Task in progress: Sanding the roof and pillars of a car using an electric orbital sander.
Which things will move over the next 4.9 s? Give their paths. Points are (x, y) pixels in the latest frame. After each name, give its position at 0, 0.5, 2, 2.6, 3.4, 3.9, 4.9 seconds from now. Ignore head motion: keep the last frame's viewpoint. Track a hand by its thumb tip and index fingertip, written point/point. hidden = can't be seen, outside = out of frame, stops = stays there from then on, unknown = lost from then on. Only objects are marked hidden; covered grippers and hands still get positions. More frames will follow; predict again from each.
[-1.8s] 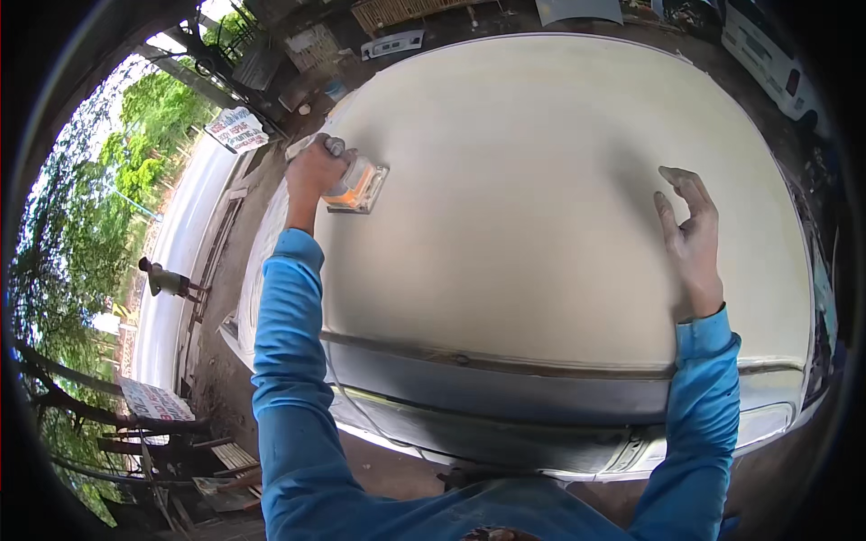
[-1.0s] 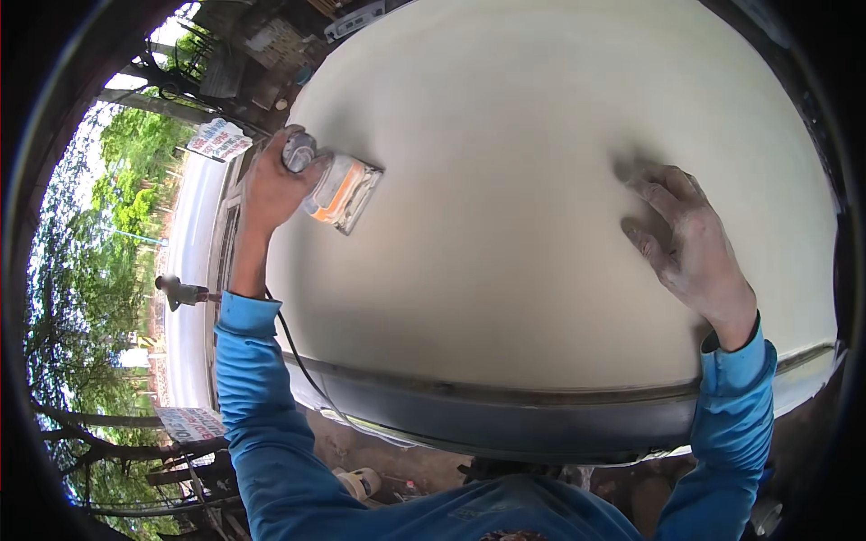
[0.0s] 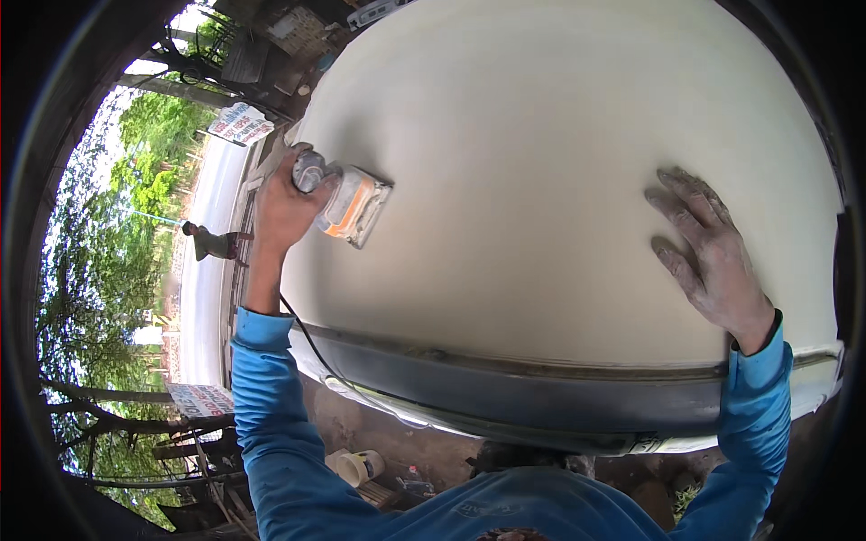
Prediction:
orange and grey electric sander: (344, 197) (347, 171) (334, 203) (398, 258) (475, 281) (397, 223) (422, 310)
left hand: (337, 176)/(315, 146) (334, 147)/(313, 131) (326, 178)/(301, 162) (390, 236)/(359, 191) (467, 263)/(434, 197) (390, 200)/(354, 165) (402, 293)/(359, 246)
right hand: (665, 248)/(658, 197) (649, 309)/(644, 256) (639, 299)/(638, 254) (638, 304)/(639, 257) (640, 298)/(641, 249) (635, 287)/(636, 245) (654, 283)/(649, 241)

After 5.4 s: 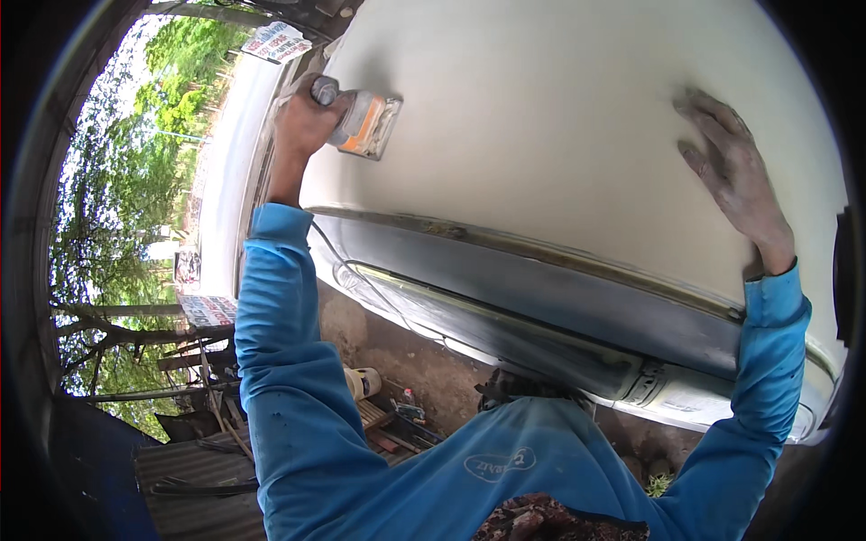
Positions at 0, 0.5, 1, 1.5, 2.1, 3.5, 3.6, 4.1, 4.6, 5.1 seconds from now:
orange and grey electric sander: (357, 119) (374, 127) (374, 135) (360, 121) (366, 159) (333, 107) (366, 81) (562, 47) (343, 74) (348, 73)
left hand: (349, 96)/(322, 77) (364, 103)/(331, 83) (368, 111)/(337, 90) (355, 98)/(330, 76) (368, 152)/(345, 109) (329, 83)/(307, 85) (364, 54)/(335, 45) (561, 24)/outside (336, 54)/(317, 52) (343, 53)/(317, 43)
right hand: (697, 148)/(690, 109) (700, 155)/(693, 114) (706, 158)/(699, 119) (701, 147)/(690, 109) (707, 153)/(697, 113) (696, 148)/(690, 111) (695, 144)/(691, 108) (706, 153)/(703, 117) (711, 168)/(705, 126) (703, 158)/(699, 118)

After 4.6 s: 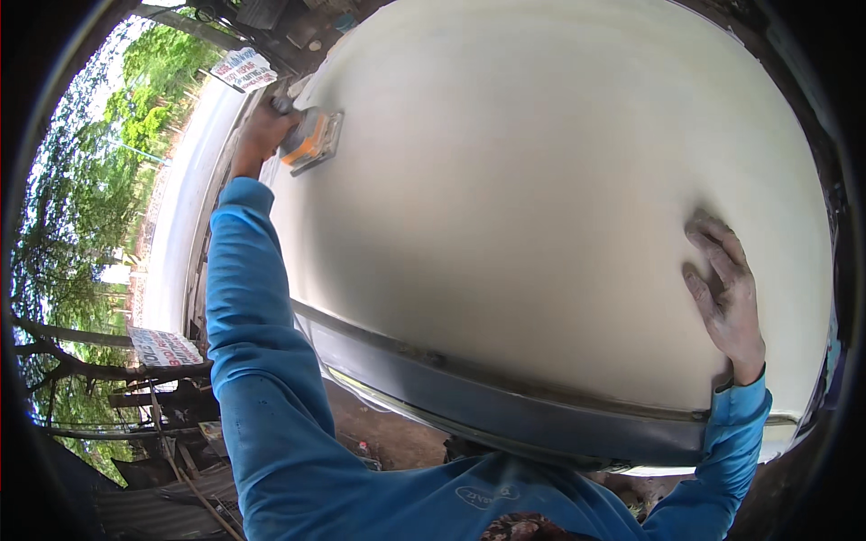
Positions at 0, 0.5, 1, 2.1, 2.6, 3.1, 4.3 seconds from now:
orange and grey electric sander: (306, 135) (311, 135) (559, 95) (692, 128) (472, 38) (596, 28) (393, 110)
left hand: (301, 113)/(280, 105) (308, 112)/(282, 94) (576, 74)/(547, 20) (352, 188)/(341, 168) (375, 334)/(345, 313) (463, 417)/(433, 406) (354, 376)/(337, 369)
right hand: (692, 278)/(693, 237) (687, 270)/(690, 230) (680, 266)/(688, 225) (685, 118)/(727, 80) (451, 32)/(449, 2) (575, 7)/outside (366, 115)/(378, 51)

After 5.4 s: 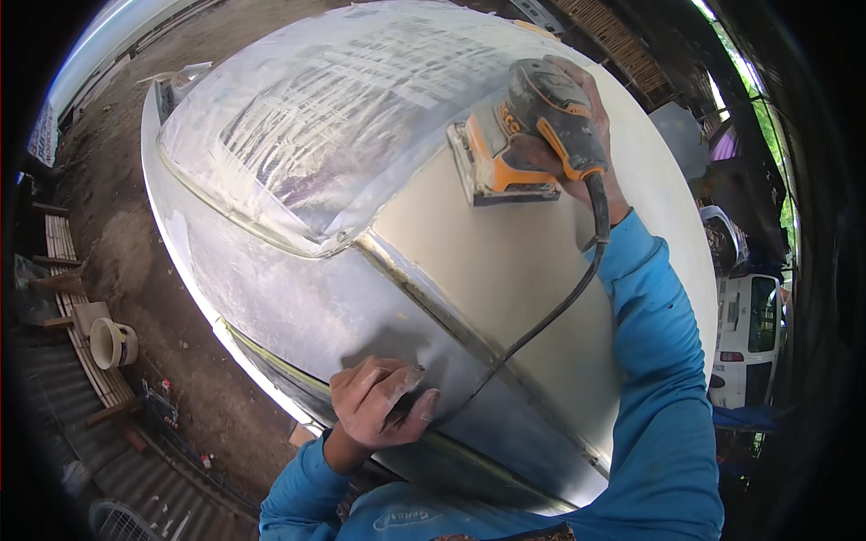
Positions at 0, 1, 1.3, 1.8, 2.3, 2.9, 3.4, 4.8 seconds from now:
orange and grey electric sander: (528, 135) (455, 181) (462, 152) (460, 187) (464, 195) (560, 291) (493, 184) (608, 291)
left hand: (431, 386)/(418, 370) (436, 390)/(420, 361) (435, 387)/(419, 361) (431, 388)/(419, 358) (430, 390)/(418, 361) (428, 388)/(416, 359) (422, 384)/(410, 357) (476, 390)/(477, 368)
right hand: (512, 141)/(544, 67) (429, 206)/(465, 84) (432, 167)/(474, 57) (434, 203)/(486, 85) (438, 208)/(500, 94) (533, 299)/(617, 201) (462, 190)/(528, 91) (590, 293)/(664, 236)

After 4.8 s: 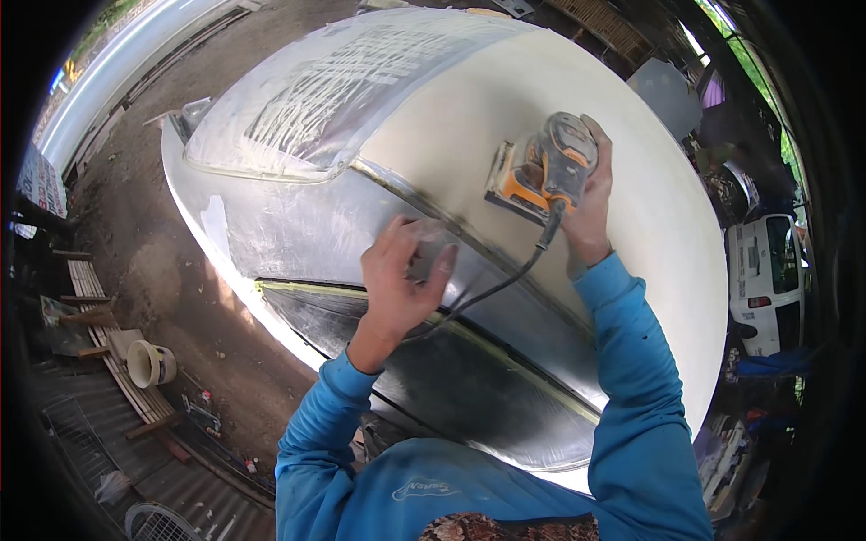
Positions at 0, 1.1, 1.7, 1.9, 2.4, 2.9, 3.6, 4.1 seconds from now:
orange and grey electric sander: (544, 169) (423, 118) (465, 139) (412, 108) (502, 164) (417, 93) (512, 134) (391, 84)
left hand: (446, 249)/(440, 225) (441, 93)/(426, 62) (488, 115)/(468, 83) (435, 82)/(417, 49) (524, 145)/(509, 103) (445, 71)/(423, 42) (540, 119)/(525, 81) (421, 60)/(389, 36)
right hand: (528, 172)/(578, 117) (616, 277)/(628, 251) (605, 286)/(615, 260) (602, 283)/(610, 260) (599, 282)/(608, 261) (595, 285)/(605, 265) (603, 286)/(613, 267) (599, 289)/(612, 269)

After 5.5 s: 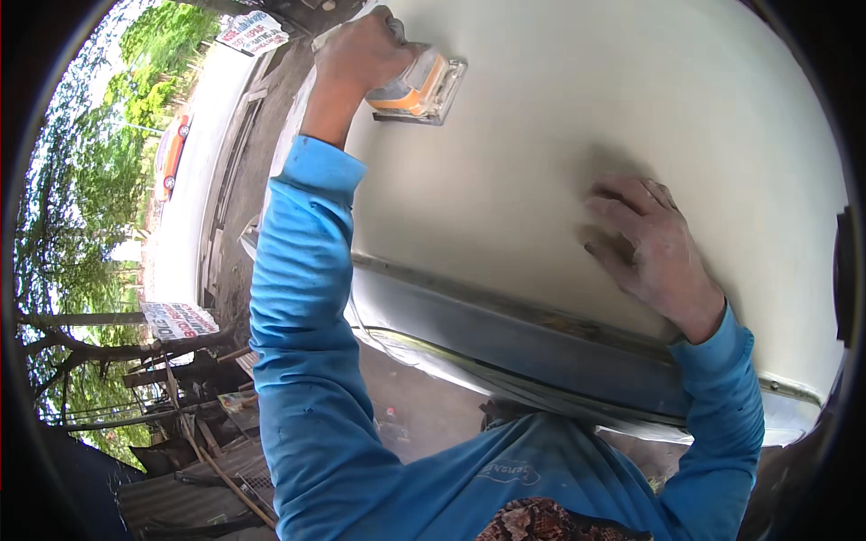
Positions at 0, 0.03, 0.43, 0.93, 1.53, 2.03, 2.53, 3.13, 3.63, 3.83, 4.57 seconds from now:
orange and grey electric sander: (413, 80) (411, 78) (325, 111) (328, 113) (340, 85) (382, 61) (360, 64) (336, 68) (372, 47) (351, 65) (348, 55)
left hand: (405, 48)/(377, 23) (406, 47)/(381, 18) (327, 77)/(305, 83) (329, 82)/(303, 80) (345, 57)/(320, 51) (385, 32)/(361, 12) (368, 37)/(346, 29) (338, 40)/(326, 38) (375, 21)/(350, 14) (349, 39)/(326, 35) (347, 28)/(328, 20)
right hand: (601, 244)/(599, 208) (602, 245)/(599, 209) (597, 250)/(597, 213) (593, 255)/(593, 217) (590, 267)/(588, 224) (588, 271)/(584, 228) (579, 279)/(575, 237) (573, 289)/(573, 243) (591, 294)/(581, 248) (587, 296)/(578, 250) (568, 308)/(563, 266)

